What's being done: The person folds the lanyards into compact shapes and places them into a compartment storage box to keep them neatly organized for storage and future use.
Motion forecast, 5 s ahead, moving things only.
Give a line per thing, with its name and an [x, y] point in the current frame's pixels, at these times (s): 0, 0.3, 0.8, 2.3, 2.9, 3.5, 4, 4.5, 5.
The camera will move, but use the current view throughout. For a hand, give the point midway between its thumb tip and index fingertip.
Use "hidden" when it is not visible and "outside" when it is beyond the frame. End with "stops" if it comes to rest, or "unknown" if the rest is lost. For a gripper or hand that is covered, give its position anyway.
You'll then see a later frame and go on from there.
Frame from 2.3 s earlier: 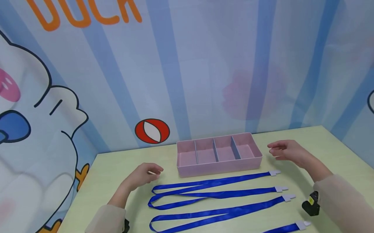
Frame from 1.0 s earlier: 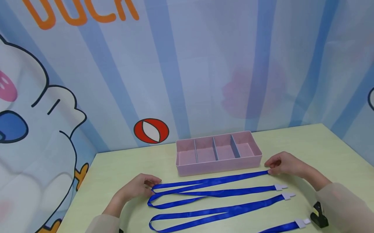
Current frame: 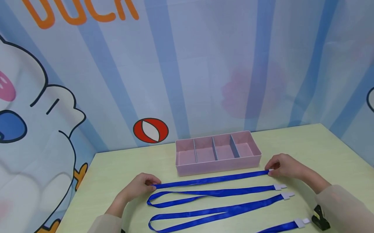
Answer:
blue lanyard with white clip: [214, 179] [215, 179] [215, 178] [217, 169] [219, 163] [220, 166] [220, 176] [218, 184] [219, 190]
left hand: [161, 180] [161, 180] [160, 178] [154, 168] [154, 163] [157, 160] [169, 159] [182, 158] [197, 157]
right hand: [260, 168] [261, 169] [263, 168] [274, 159] [277, 152] [273, 147] [264, 148] [250, 152] [234, 154]

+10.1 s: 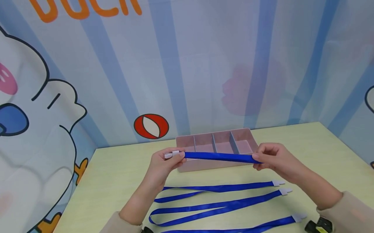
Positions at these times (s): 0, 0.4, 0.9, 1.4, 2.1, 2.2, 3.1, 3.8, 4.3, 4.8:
blue lanyard with white clip: [217, 157] [217, 154] [217, 154] [219, 157] [220, 164] [220, 164] [220, 166] [221, 166] [220, 165] [217, 163]
left hand: [184, 149] [184, 150] [187, 151] [190, 151] [198, 153] [199, 153] [209, 156] [213, 156] stops
right hand: [250, 154] [248, 149] [246, 146] [245, 149] [239, 152] [237, 152] [222, 155] [218, 153] [216, 155] [214, 157]

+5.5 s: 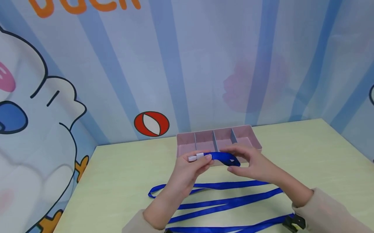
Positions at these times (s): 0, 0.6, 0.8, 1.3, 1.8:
right hand: [221, 156] [227, 155] [228, 152] [230, 143] [231, 143]

